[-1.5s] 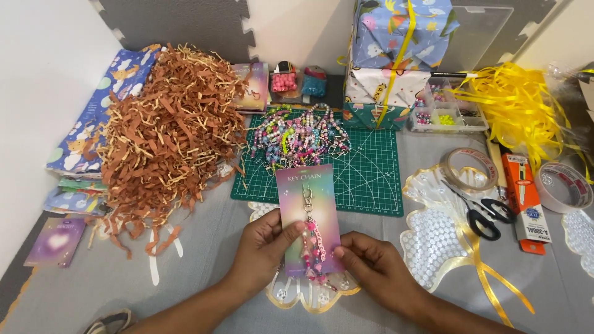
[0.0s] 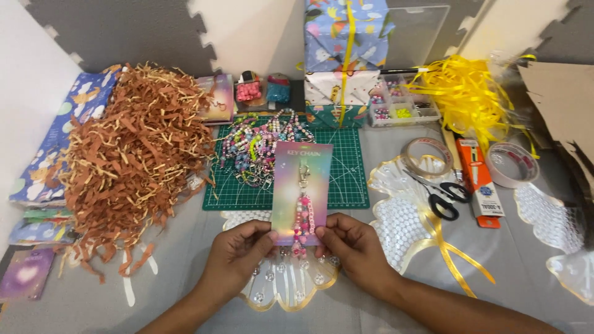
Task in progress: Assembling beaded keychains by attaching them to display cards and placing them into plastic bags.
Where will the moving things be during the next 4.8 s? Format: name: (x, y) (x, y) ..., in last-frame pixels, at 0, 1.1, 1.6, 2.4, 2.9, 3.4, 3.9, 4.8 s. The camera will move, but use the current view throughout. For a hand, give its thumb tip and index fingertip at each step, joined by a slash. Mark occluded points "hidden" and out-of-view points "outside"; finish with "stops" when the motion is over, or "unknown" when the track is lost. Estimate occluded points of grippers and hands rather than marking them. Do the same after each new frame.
pink beaded keychain on display card: (301, 195) (332, 168) (327, 162) (327, 163) (326, 170) (319, 181) stops
clear plastic bag: hidden hidden (508, 98) (501, 88) (506, 63) (354, 177) (298, 214) (311, 204)
left hand: (276, 237)/(282, 234) (315, 200)/(316, 194) (310, 197)/(310, 193) (309, 198)/(309, 192) (313, 199)/(306, 179) (309, 206)/(291, 173) (281, 212)/(275, 188) (292, 233)/(265, 176)
right hand: (319, 231)/(314, 235) (425, 168)/(416, 170) (487, 136)/(474, 137) (497, 96)/(507, 104) (516, 78)/(514, 78) (364, 204)/(365, 207) (315, 264)/(319, 241) (342, 235)/(339, 232)

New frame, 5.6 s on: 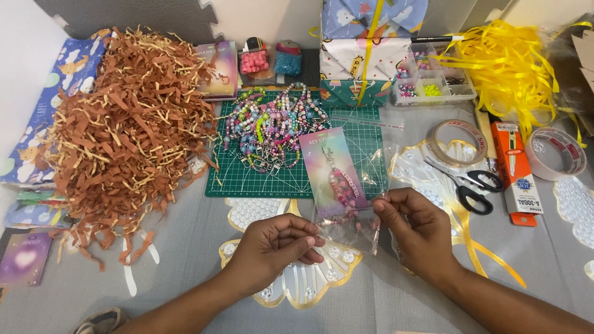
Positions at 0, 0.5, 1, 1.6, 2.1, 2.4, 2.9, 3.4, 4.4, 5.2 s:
pink beaded keychain on display card: (332, 173) (332, 173) (332, 173) (351, 207) (352, 207) (352, 207) (352, 207) (352, 207) (370, 190) (366, 178)
clear plastic bag: (357, 178) (307, 217) (272, 201) (300, 243) (298, 264) (293, 273) (291, 274) (290, 273) (265, 243) (265, 233)
left hand: (312, 240)/(318, 234) (295, 218)/(308, 225) (277, 207)/(283, 198) (291, 250)/(311, 232) (300, 257)/(311, 242) (299, 258)/(309, 240) (302, 259)/(310, 236) (301, 255)/(309, 234) (280, 225)/(285, 202) (281, 227)/(287, 203)
right hand: (379, 207)/(378, 205) (345, 249)/(339, 244) (361, 216)/(358, 181) (366, 242)/(345, 221) (357, 239)/(353, 235) (360, 238)/(361, 218) (341, 272)/(339, 242) (369, 212)/(368, 194) (404, 173)/(398, 163) (394, 177)/(390, 175)

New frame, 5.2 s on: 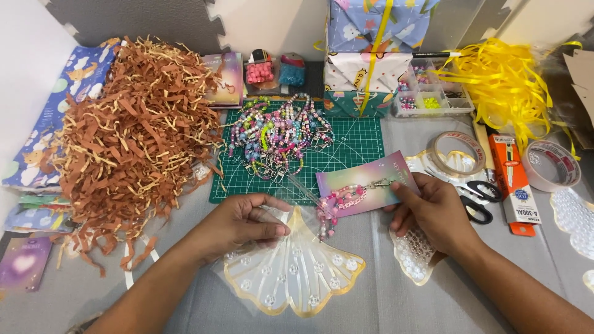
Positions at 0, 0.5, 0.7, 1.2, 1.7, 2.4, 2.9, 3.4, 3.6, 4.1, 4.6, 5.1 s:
pink beaded keychain on display card: (367, 186) (388, 171) (390, 171) (374, 189) (371, 192) (380, 199) (364, 179) (281, 145) (263, 173) (288, 165) (331, 168) (346, 179)
clear plastic bag: (267, 239) (271, 232) (279, 238) (268, 254) (268, 252) (290, 270) (296, 262) (283, 249) (272, 252) (274, 261) stops
left hand: (283, 233)/(289, 210) (285, 238)/(291, 215) (286, 240)/(293, 217) (287, 247)/(297, 224) (284, 252)/(299, 223) (295, 275)/(314, 240) (293, 258)/(308, 224) (285, 232)/(297, 212) (287, 239)/(300, 231) (290, 235)/(296, 227) (288, 247)/(297, 222) (283, 251)/(296, 217)
right hand: (394, 186)/(389, 184) (421, 178)/(423, 181) (425, 181)/(423, 184) (412, 194)/(402, 193) (405, 196)/(399, 204) (419, 207)/(405, 204) (414, 188)/(407, 189) (326, 160)/(316, 130) (317, 171)/(296, 149) (338, 150)/(294, 117) (375, 147)/(331, 122) (384, 155)/(354, 135)

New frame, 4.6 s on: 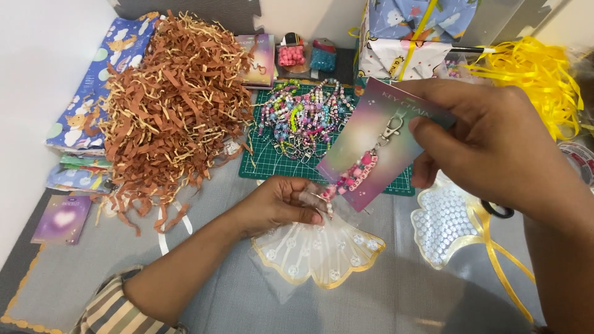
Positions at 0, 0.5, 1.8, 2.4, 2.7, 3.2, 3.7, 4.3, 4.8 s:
pink beaded keychain on display card: (381, 146) (388, 160) (362, 173) (354, 169) (346, 176) (342, 170) (354, 156) (354, 157) (333, 178)
clear plastic bag: (304, 236) (301, 235) (305, 234) (306, 234) (306, 235) (307, 232) (301, 230) (302, 228) (311, 218)
left hand: (317, 224)/(327, 201) (312, 227)/(326, 197) (315, 220)/(331, 202) (318, 209)/(329, 197) (318, 208)/(328, 192) (321, 218)/(330, 185) (320, 198)/(327, 184) (311, 183)/(325, 175) (314, 187)/(324, 171)
right hand: (424, 129)/(381, 102) (428, 139)/(398, 119) (400, 154)/(379, 136) (389, 149)/(375, 135) (371, 157)/(362, 147) (367, 156)/(375, 130) (382, 144)/(395, 117) (382, 147)/(391, 123) (362, 159)/(363, 134)

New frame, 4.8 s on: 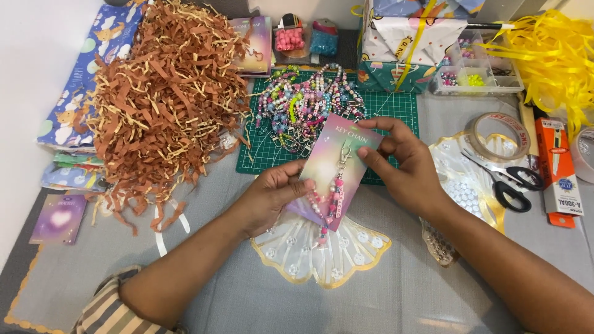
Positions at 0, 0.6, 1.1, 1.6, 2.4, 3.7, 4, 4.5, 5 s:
pink beaded keychain on display card: (334, 173) (332, 173) (349, 152) (344, 156) (342, 154) (338, 160) (341, 176) (336, 170) (339, 168)
clear plastic bag: (311, 215) (318, 207) (326, 174) (324, 178) (322, 180) (320, 182) (334, 193) (330, 189) (334, 186)
left hand: (313, 183)/(324, 165) (316, 183)/(323, 169) (318, 226)/(327, 189) (319, 219)/(326, 191) (321, 210)/(325, 193) (316, 210)/(321, 190) (324, 219)/(335, 210) (325, 214)/(332, 199) (328, 218)/(330, 201)
right hand: (365, 152)/(366, 125) (360, 156)/(361, 129) (379, 137)/(386, 112) (374, 142)/(381, 116) (371, 143)/(377, 119) (370, 147)/(372, 123) (369, 148)/(366, 127) (358, 157)/(361, 120) (364, 151)/(367, 119)

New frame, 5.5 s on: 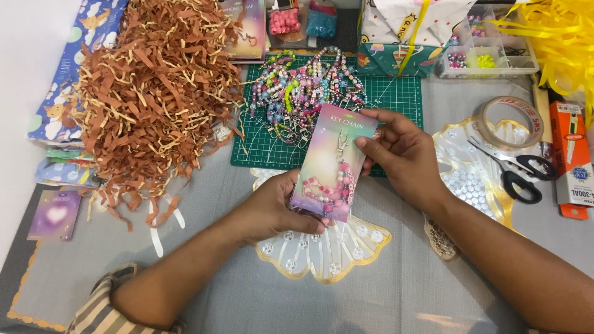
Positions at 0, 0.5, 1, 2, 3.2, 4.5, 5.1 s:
pink beaded keychain on display card: (333, 162) (333, 165) (331, 167) (330, 176) (329, 182) (323, 181) (319, 200)
clear plastic bag: (328, 182) (327, 184) (325, 183) (326, 189) (327, 189) (323, 184) (320, 191)
left hand: (325, 233)/(329, 194) (322, 223)/(326, 190) (323, 233)/(324, 177) (320, 221)/(317, 180) (331, 202)/(335, 189) (308, 192)/(324, 178) (307, 185)/(321, 177)
right hand: (359, 142)/(362, 112) (359, 144)/(361, 115) (357, 146)/(359, 117) (355, 157)/(356, 123) (360, 144)/(352, 131) (352, 154)/(345, 124) (341, 165)/(333, 145)

